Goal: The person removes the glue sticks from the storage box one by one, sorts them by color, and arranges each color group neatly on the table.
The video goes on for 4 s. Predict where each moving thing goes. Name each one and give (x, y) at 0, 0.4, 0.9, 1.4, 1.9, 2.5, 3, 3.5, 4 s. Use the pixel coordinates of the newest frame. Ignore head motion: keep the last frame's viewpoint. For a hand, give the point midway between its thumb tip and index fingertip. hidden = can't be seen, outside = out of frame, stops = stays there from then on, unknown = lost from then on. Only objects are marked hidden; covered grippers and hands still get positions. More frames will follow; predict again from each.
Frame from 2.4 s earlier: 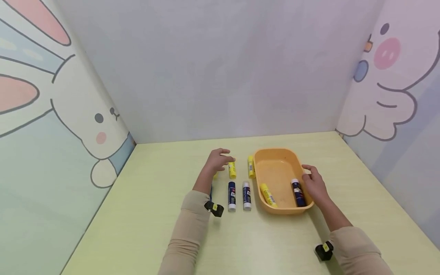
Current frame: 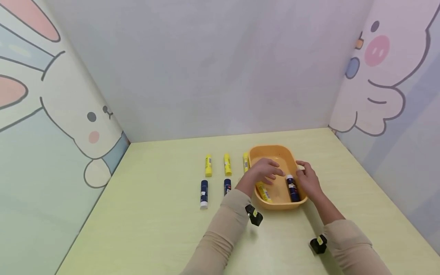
navy glue stick with white end: (293, 189) (293, 189) (293, 189) (293, 188) (293, 187) (288, 180) (286, 175) (280, 173) (270, 173)
left hand: (284, 172) (289, 174) (289, 181) (293, 183) (295, 181) (291, 173) (289, 167) (283, 166) (273, 165)

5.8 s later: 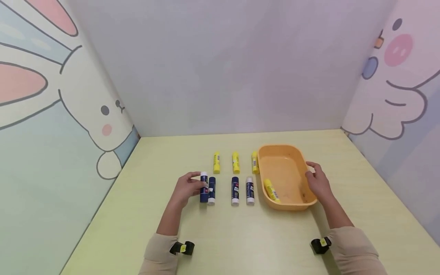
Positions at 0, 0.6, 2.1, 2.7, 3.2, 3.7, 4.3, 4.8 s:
navy glue stick with white end: (204, 187) (194, 192) stops
left hand: (202, 180) (192, 186) (192, 178) (216, 169) (235, 164) (256, 165) (277, 170) (288, 174)

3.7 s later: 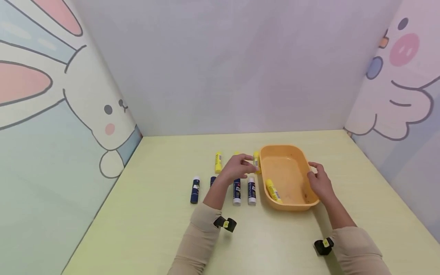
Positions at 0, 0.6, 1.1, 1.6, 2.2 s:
left hand: (258, 165) (280, 170) (290, 174) (293, 174) (296, 169)

